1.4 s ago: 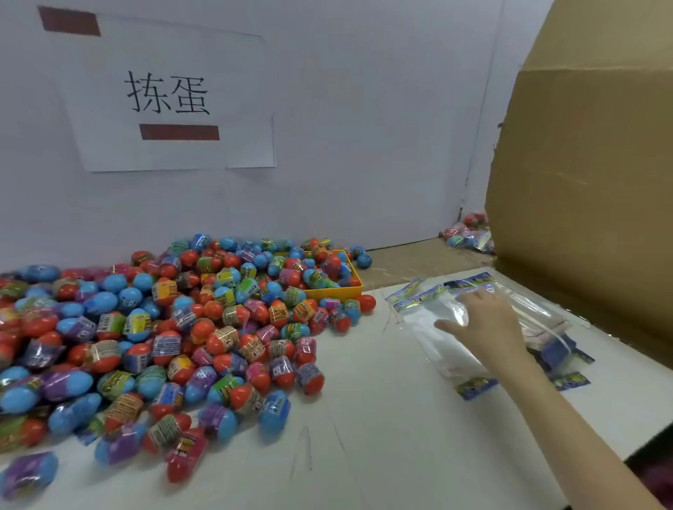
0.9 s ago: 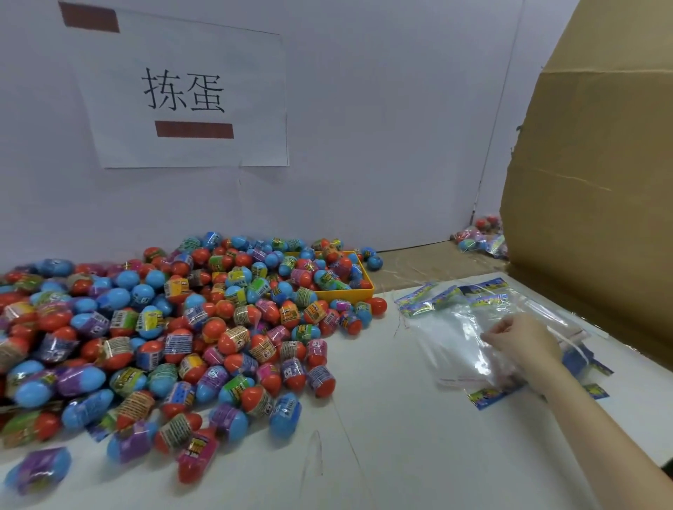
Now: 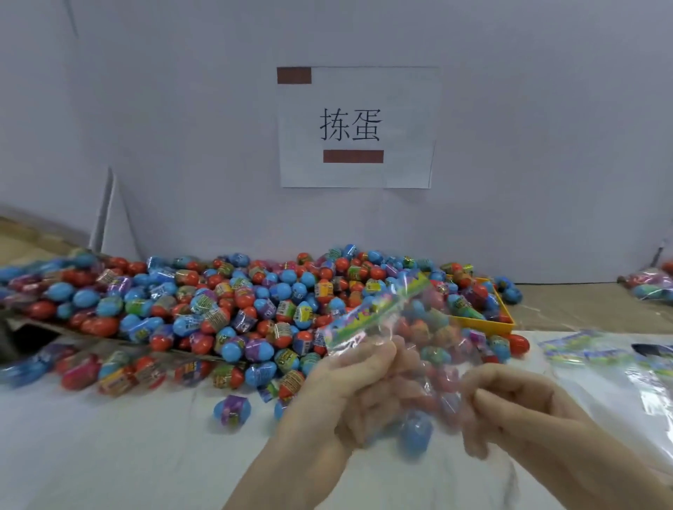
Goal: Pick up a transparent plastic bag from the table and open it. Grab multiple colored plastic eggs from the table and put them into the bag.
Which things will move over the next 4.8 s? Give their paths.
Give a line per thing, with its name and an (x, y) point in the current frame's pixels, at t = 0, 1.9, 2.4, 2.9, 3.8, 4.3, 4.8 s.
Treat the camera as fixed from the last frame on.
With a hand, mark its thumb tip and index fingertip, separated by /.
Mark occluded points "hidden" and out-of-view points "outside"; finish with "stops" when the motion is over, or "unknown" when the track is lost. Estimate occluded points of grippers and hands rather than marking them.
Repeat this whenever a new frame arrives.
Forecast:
clear plastic bag with colorful header: (412, 358) (411, 411) (385, 447) (362, 478) (300, 491) (298, 481) (348, 457)
blue egg with blue label: (415, 433) (415, 433) (415, 433) (415, 433) (415, 433) (429, 424) (393, 366)
left hand: (408, 357)/(423, 356) (404, 360)/(397, 347) unknown
right hand: (505, 432)/(453, 406) (410, 407)/(398, 385) unknown

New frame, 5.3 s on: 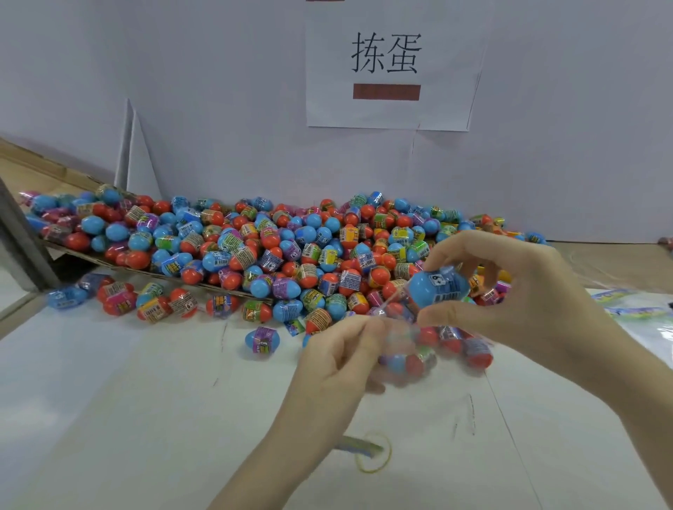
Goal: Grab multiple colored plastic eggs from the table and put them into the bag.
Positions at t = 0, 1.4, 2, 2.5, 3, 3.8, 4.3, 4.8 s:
clear plastic bag with colorful header: (381, 373) (406, 408) (401, 376) (339, 352) (382, 351) (393, 373) (399, 380) (391, 392)
blue egg with blue label: (437, 288) (391, 376) (375, 375) (319, 360) (355, 357) (359, 376) (376, 389) (366, 401)
red egg with green label: (419, 363) hidden hidden (427, 361) (414, 253) (406, 328) (410, 349) (409, 385)
left hand: (386, 317)/(416, 325) (409, 332)/(425, 318) (405, 351)/(413, 354) (346, 340)/(344, 322) (404, 352)/(386, 314) (395, 349)/(393, 312) (407, 327)/(420, 327) (389, 319)/(406, 357)
right hand: (402, 311)/(406, 263) (389, 352)/(369, 298) (397, 287)/(390, 226) (413, 377)/(399, 345) (421, 251)/(400, 243) (387, 317)/(391, 314) (386, 330)/(379, 330) (366, 335)/(402, 358)

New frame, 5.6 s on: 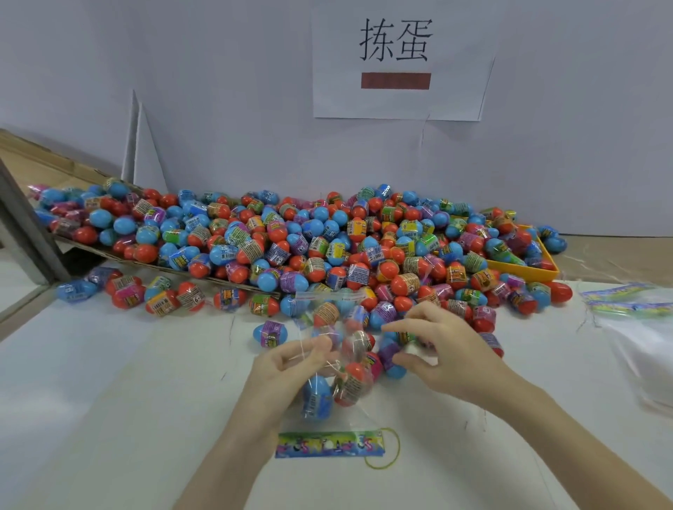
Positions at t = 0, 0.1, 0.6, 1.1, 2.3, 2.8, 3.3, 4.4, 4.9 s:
clear plastic bag with colorful header: (331, 376) (331, 377) (356, 373) (373, 370) (319, 375) (342, 372) (353, 376) (357, 380) (358, 388)
blue egg with blue label: (317, 397) (317, 397) (343, 394) (357, 398) (308, 398) (326, 408) hidden (341, 417) (337, 413)
red egg with green label: (351, 385) (351, 383) (373, 378) (386, 379) (339, 386) (353, 396) (362, 402) (368, 404) (370, 409)
blue egg with purple label: (391, 358) (395, 360) (377, 306) (368, 339) (318, 353) (335, 358) (346, 363) (357, 365) (354, 380)
red egg with pink label: (370, 367) (370, 367) hidden hidden (375, 390) (390, 305) (371, 318) (373, 324) (374, 342)
left hand: (334, 341)/(341, 337) (337, 346)/(340, 335) (364, 348)/(362, 317) (389, 354)/(386, 323) (302, 328)/(327, 336) (369, 372)/(348, 332) (386, 366)/(369, 337) (387, 375)/(367, 334) (368, 353)/(369, 332)
right hand: (387, 351)/(374, 321) (389, 360)/(369, 338) (368, 310)/(373, 278) (354, 319)/(355, 312) (380, 376)/(349, 360) (389, 310)/(369, 285) (366, 347)/(345, 292) (357, 346)/(356, 313) (366, 350)/(358, 335)

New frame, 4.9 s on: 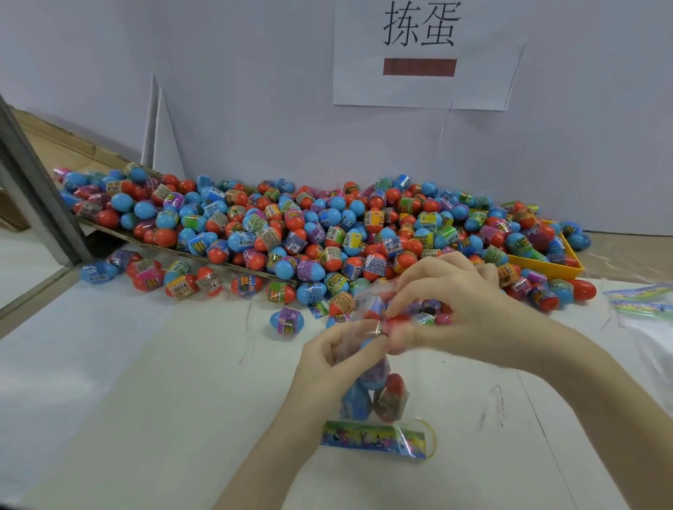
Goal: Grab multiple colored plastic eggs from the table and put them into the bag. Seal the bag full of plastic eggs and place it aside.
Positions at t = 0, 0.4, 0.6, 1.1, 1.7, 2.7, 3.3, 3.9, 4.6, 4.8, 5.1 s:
clear plastic bag with colorful header: (379, 376) (384, 378) (383, 368) (391, 361) (393, 353) (386, 379) (396, 410) (393, 406) (394, 403) (393, 399) (392, 397)
blue egg with blue label: (356, 401) (358, 407) (362, 399) (371, 387) (358, 376) (360, 409) (368, 428) (366, 424) (368, 419) stops
red egg with green label: (390, 397) (396, 402) (399, 391) (406, 382) (397, 384) (401, 411) (404, 439) (401, 430) (404, 427) (402, 423) (401, 421)
blue egg with purple label: (373, 369) (374, 375) (376, 364) (378, 348) (375, 348) (367, 362) (386, 396) (385, 389) stops
red egg with pink label: (396, 331) (404, 345) (400, 318) (397, 315) (407, 331) (406, 368) (419, 398) (413, 390) stops
left hand: (389, 343)/(388, 322) (386, 338)/(389, 322) (383, 333)/(384, 315) (381, 358)/(389, 355) (406, 368)/(389, 340) (376, 320)/(385, 311) (384, 325)/(408, 328) (382, 326)/(400, 334) (385, 325)/(406, 322) (385, 322)/(399, 314) (387, 322)/(398, 308)
right hand: (390, 338)/(380, 324) (384, 339)/(379, 319) (382, 336)/(398, 293) (385, 387)/(381, 324) (384, 360)/(383, 297) (399, 354)/(386, 342) (376, 310)/(366, 305) (378, 304)/(370, 320) (381, 300)/(381, 306) (379, 298)/(384, 303) (389, 293)/(393, 303)

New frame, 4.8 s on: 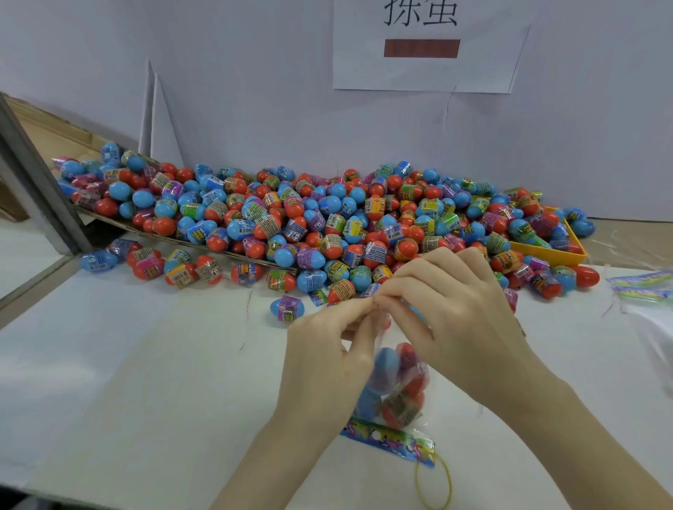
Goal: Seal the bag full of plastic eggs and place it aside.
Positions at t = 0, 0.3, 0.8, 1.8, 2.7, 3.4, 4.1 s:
clear plastic bag with colorful header: (392, 384) (392, 382) (393, 383) (388, 376) (392, 386) (391, 383) (384, 363)
blue egg with blue label: (367, 403) (369, 403) (367, 398) (361, 404) (364, 404) (368, 405) (358, 389)
red egg with green label: (402, 407) (400, 405) (404, 404) (399, 407) (405, 405) (404, 406) (398, 394)
red egg with pink label: (412, 368) (412, 371) (413, 366) (406, 369) hidden (406, 372) (401, 360)
left hand: (385, 308)/(399, 299) (387, 308)/(398, 294) (378, 301)/(404, 304) (362, 306)/(387, 303) (387, 318)/(408, 317) (379, 314)/(398, 305) (354, 311)/(368, 301)
right hand: (379, 283)/(384, 289) (388, 279)/(393, 289) (386, 292)/(381, 290) (431, 265)/(417, 263) (386, 293)/(401, 306) (391, 289)/(394, 304) (456, 239)/(456, 239)

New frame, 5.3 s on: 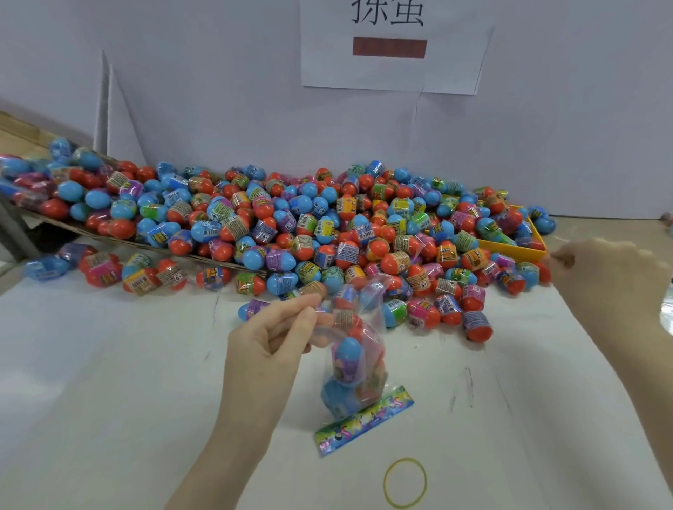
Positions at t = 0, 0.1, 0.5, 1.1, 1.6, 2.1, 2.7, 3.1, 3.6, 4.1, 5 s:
clear plastic bag with colorful header: (355, 366) (355, 367) (356, 366) (355, 359) (351, 360) (349, 360) (352, 370) (345, 375) (344, 372) (332, 372) (345, 383)
blue egg with blue label: (340, 399) (338, 398) (336, 395) (333, 389) (330, 381) (327, 382) (331, 397) (320, 395) (322, 395) (305, 392) (320, 407)
red egg with green label: (370, 386) (370, 385) (368, 383) (370, 380) (367, 383) (364, 382) (367, 394) (359, 399) (361, 397) (344, 397) (361, 410)
blue egg with purple label: (348, 361) (349, 360) (350, 361) (350, 361) (343, 345) (341, 345) (344, 356) (334, 357) (335, 355) (321, 354) (335, 367)
red egg with pink label: (366, 342) (366, 341) (367, 342) (369, 342) (373, 345) (367, 340) (370, 350) (365, 356) (364, 354) (351, 355) (366, 365)
left hand: (313, 307)/(322, 296) (313, 307)/(325, 297) (318, 309)/(331, 294) (319, 306)/(334, 291) (326, 304)/(339, 300) (322, 305)/(332, 301) (349, 342)/(354, 324) (323, 319)/(340, 309) (306, 319)/(312, 321) (293, 322)/(301, 304) (306, 332)/(316, 326)
right hand: (564, 259)/(574, 273) (528, 263)/(572, 283) (493, 259)/(468, 233) (382, 328)/(380, 261) (385, 302)/(368, 292) (384, 314)/(373, 286) (358, 364)/(352, 318) (380, 324)/(361, 320) (379, 323)/(373, 318) (399, 329)/(384, 314) (382, 346)/(369, 323)

